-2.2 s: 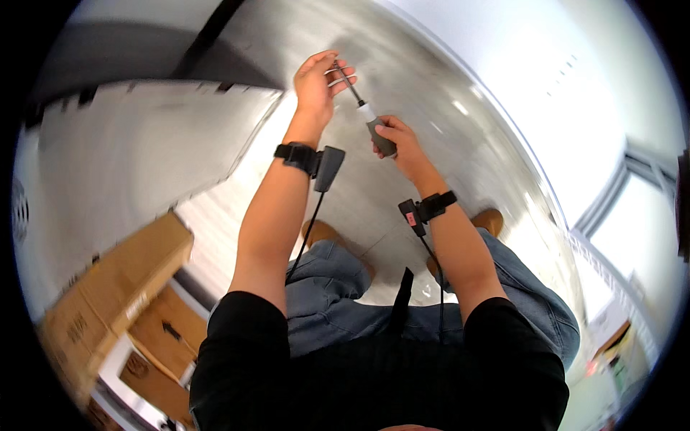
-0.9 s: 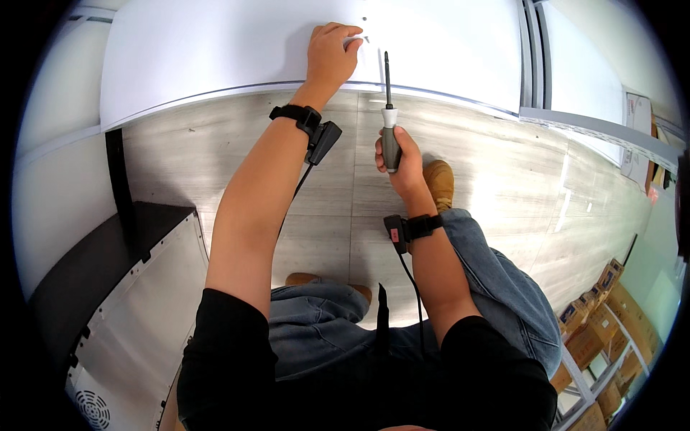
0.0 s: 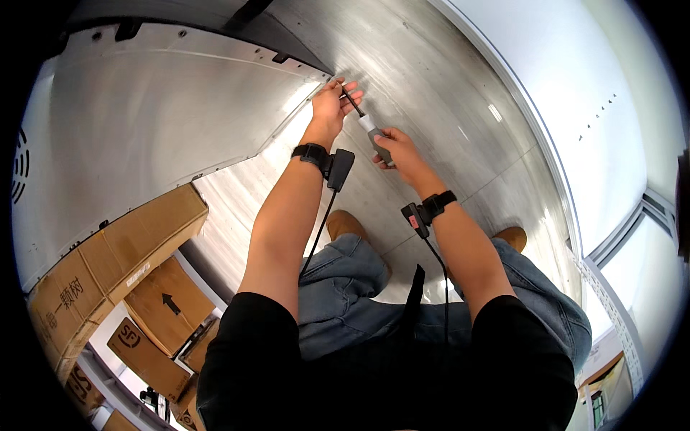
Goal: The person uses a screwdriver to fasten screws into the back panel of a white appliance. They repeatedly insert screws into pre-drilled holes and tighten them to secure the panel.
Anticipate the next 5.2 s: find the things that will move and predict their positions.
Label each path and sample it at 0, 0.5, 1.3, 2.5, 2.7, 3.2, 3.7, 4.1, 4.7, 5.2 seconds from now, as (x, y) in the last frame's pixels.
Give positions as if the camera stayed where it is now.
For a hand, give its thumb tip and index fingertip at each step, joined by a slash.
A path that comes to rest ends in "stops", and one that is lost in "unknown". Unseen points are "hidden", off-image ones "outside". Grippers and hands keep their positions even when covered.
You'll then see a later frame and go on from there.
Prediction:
gray-handled screwdriver: (372, 130) (362, 124) (363, 119) (366, 114) (364, 117) (367, 118) stops
right hand: (379, 134)/(375, 136) (371, 128)/(366, 133) (372, 122)/(366, 128) (365, 131)/(375, 119) (364, 136)/(375, 119) (371, 128)/(374, 123) (372, 138)/(384, 118) (373, 139)/(376, 126) stops

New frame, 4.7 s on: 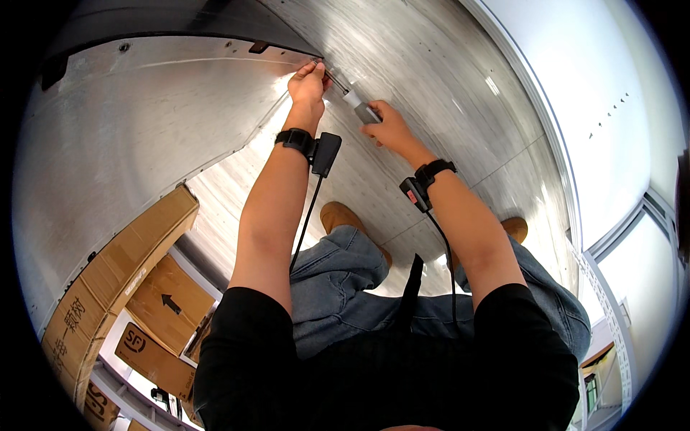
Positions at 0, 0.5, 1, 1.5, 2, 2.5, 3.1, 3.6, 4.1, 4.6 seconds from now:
gray-handled screwdriver: (357, 105) (357, 106) (359, 108) (360, 109) (359, 112) (411, 110) (534, 164) (549, 188) (553, 174) (465, 89)
small metal screw: (317, 60) (320, 61) (321, 62) (322, 63) (322, 65) (373, 54) (562, 94) (577, 131) (575, 132) hidden
left hand: (323, 63)/(321, 62) (328, 63)/(325, 63) (329, 64)/(327, 62) (325, 66)/(328, 64) (317, 65)/(326, 63) (370, 50)/(376, 45) (562, 82)/(563, 86) (574, 129)/(576, 125) (571, 125)/(573, 116) (403, 17)/(405, 0)
right hand: (363, 127)/(369, 109) (364, 129)/(371, 107) (363, 128)/(366, 115) (364, 126)/(365, 115) (360, 135)/(370, 116) (416, 128)/(414, 115) (529, 180)/(525, 160) (543, 197)/(543, 180) (547, 183)/(546, 164) (466, 120)/(447, 87)

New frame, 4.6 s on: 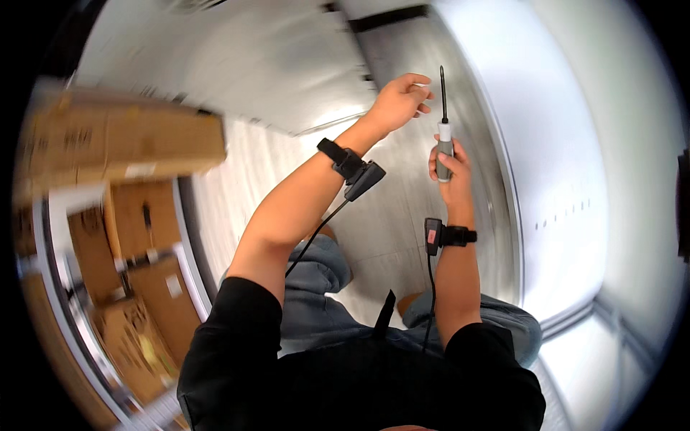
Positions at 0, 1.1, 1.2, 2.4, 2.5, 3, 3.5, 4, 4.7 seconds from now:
gray-handled screwdriver: (444, 139) (155, 86) (155, 85) (171, 76) (167, 76) (172, 80) (164, 81) (194, 77) (197, 79)
small metal screw: hidden (174, 11) (174, 11) (181, 3) (182, 3) (184, 0) outside stops
left hand: (423, 90)/(428, 85) (167, 21)/(187, 5) (168, 21)/(188, 4) (179, 10)/(201, 2) (179, 9)/(201, 1) (180, 10)/(203, 1) (188, 11)/(207, 1) (192, 11)/(211, 3) (192, 6)/(211, 2)
right hand: (441, 154)/(435, 138) (145, 101)/(167, 81) (146, 100)/(167, 80) (149, 111)/(187, 74) (144, 111)/(182, 78) (152, 116)/(188, 83) (148, 112)/(176, 91) (175, 124)/(200, 95) (175, 124)/(203, 99)

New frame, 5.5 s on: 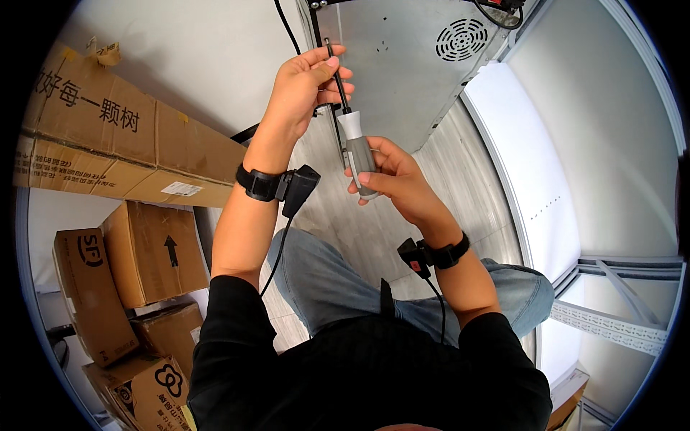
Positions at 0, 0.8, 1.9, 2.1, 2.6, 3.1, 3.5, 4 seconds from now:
gray-handled screwdriver: (353, 136) (481, 164) (547, 207) (550, 207) (553, 217) (554, 227) (555, 223) (546, 172)
small metal screw: (327, 40) (430, 105) (542, 171) (547, 172) (541, 163) (547, 176) (547, 178) hidden
left hand: (333, 57)/(344, 52) (427, 99)/(437, 101) (542, 167)/(541, 170) (548, 169)/(546, 172) (541, 161)/(541, 163) (547, 175)/(547, 174) (545, 177)/(548, 174) (523, 147)/(521, 154)
right hand: (361, 175)/(354, 142) (503, 181)/(481, 170) (552, 211)/(546, 209) (556, 212)/(549, 210) (558, 222)/(551, 220) (559, 232)/(552, 230) (558, 227)/(553, 225) (552, 177)/(546, 176)

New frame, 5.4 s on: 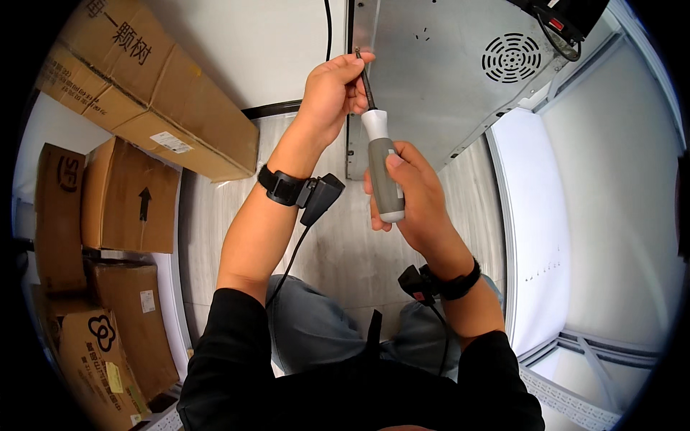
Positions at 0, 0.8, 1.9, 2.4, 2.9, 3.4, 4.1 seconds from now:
gray-handled screwdriver: (378, 143) (383, 146) (383, 155) (397, 157) (404, 158) (414, 162) (415, 162)
small metal screw: (357, 50) (363, 53) (384, 58) (392, 61) (401, 66) (408, 69) (415, 73)
left hand: (358, 59)/(376, 59) (363, 57)/(378, 63) (391, 79)/(393, 74) (400, 80)/(398, 81) (415, 86)/(406, 88) (415, 87)/(414, 86) (422, 90)/(421, 88)
right hand: (394, 155)/(374, 159) (401, 151)/(374, 161) (386, 199)/(365, 167) (387, 203)/(376, 173) (390, 207)/(387, 167) (415, 208)/(396, 172) (414, 208)/(401, 174)

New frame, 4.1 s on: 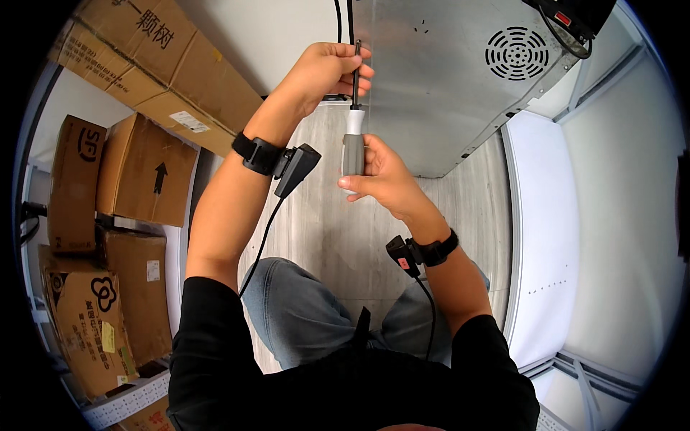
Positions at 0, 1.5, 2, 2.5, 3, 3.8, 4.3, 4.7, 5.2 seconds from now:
gray-handled screwdriver: (354, 131) (497, 169) (517, 217) (532, 245) (532, 249) (521, 183) (400, 184) (368, 189) (376, 182)
small metal screw: (358, 42) (443, 81) (507, 161) (535, 194) (540, 205) hidden hidden hidden hidden
left hand: (364, 57)/(369, 58) (444, 71)/(456, 71) (507, 156)/(507, 162) (535, 194)/(534, 193) (537, 204)/(539, 203) (491, 133)/(492, 136) (359, 95)/(382, 96) (384, 98)/(399, 97) (394, 96)/(408, 101)
right hand: (343, 178)/(344, 146) (515, 196)/(500, 180) (523, 226)/(515, 224) (534, 254)/(528, 252) (533, 256)/(528, 255) (530, 200)/(523, 198) (407, 200)/(403, 188) (365, 202)/(371, 191) (377, 197)/(376, 185)

